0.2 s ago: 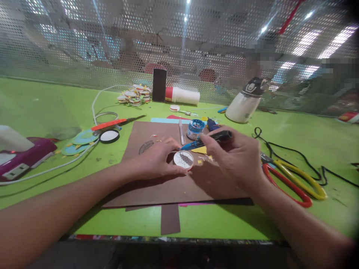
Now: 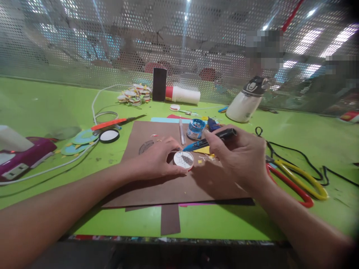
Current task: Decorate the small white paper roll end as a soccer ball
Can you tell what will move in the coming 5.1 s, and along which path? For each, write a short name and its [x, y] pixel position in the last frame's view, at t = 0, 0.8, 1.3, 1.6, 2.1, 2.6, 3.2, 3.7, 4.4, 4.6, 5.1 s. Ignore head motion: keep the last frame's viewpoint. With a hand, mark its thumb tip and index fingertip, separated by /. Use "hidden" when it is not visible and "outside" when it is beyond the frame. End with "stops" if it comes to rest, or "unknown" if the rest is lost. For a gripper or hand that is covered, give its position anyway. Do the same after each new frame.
blue and black marker pen: [209, 140] [203, 143] [203, 142] [203, 143] [214, 138] [207, 141] [213, 139] [203, 142] stops
right hand: [205, 133]/[212, 148] [199, 138]/[203, 147] [197, 139]/[205, 147] [195, 137]/[205, 148] [209, 125]/[217, 144] [204, 132]/[209, 148] [210, 127]/[211, 140] [201, 140]/[202, 144] [199, 141]/[200, 145] [199, 140]/[200, 144] [198, 138]/[203, 148]

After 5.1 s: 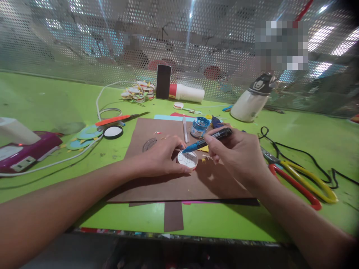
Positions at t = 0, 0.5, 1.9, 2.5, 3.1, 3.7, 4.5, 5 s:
blue and black marker pen: [206, 141] [207, 141] [214, 138] [211, 140] [208, 141] [208, 141] stops
right hand: [204, 135]/[208, 146] [204, 136]/[211, 150] [210, 129]/[216, 145] [208, 132]/[212, 145] [205, 134]/[208, 145] [204, 134]/[207, 145] [205, 134]/[207, 145] [199, 138]/[202, 145]

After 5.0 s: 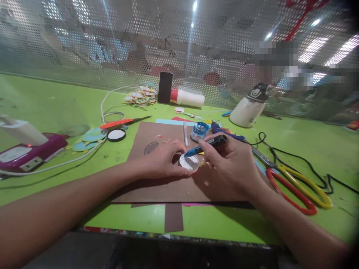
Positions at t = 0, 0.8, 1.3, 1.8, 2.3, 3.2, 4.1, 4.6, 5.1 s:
blue and black marker pen: [205, 146] [211, 145] [208, 145] [208, 145] [208, 145] [207, 145] [214, 144] [211, 144] [209, 145]
right hand: [200, 142]/[202, 149] [206, 136]/[210, 148] [203, 139]/[206, 151] [204, 138]/[207, 149] [203, 139]/[206, 150] [202, 140]/[205, 150] [209, 134]/[212, 146] [206, 135]/[210, 147] [204, 137]/[207, 149]

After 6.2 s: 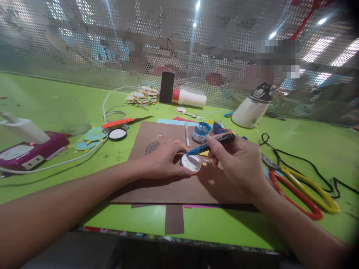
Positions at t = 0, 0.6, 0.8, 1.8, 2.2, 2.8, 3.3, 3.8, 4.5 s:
blue and black marker pen: [210, 145] [210, 145] [210, 145] [209, 147] [215, 143] [221, 142] [213, 144] [212, 145] [209, 145]
right hand: [205, 137]/[209, 149] [205, 137]/[208, 148] [205, 137]/[208, 149] [203, 141]/[205, 150] [209, 136]/[213, 147] [219, 129]/[217, 142] [209, 134]/[214, 150] [209, 139]/[211, 148] [205, 140]/[206, 148]

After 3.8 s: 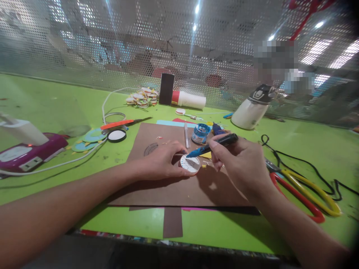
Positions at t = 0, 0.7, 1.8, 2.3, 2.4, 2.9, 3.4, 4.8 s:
blue and black marker pen: [211, 146] [208, 147] [208, 147] [218, 144] [218, 144] [220, 145] [220, 144] [217, 143]
right hand: [208, 141]/[211, 150] [204, 142]/[206, 150] [202, 142]/[206, 152] [217, 135]/[218, 147] [216, 136]/[216, 145] [217, 129]/[219, 145] [217, 132]/[220, 148] [215, 132]/[221, 152]

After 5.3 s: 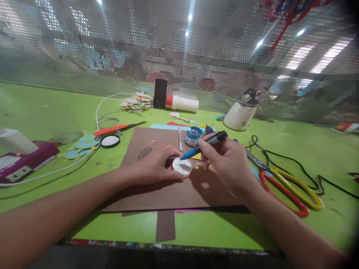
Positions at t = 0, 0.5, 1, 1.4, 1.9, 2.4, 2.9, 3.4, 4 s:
blue and black marker pen: [204, 146] [198, 148] [198, 149] [198, 149] [197, 150] [196, 150] [195, 148] [195, 149] [203, 149]
right hand: [197, 140]/[202, 148] [193, 145]/[196, 149] [192, 143]/[196, 149] [189, 144]/[196, 151] [189, 145]/[195, 151] [188, 144]/[195, 153] [188, 143]/[190, 148] [187, 144]/[190, 150] [197, 143]/[198, 151]

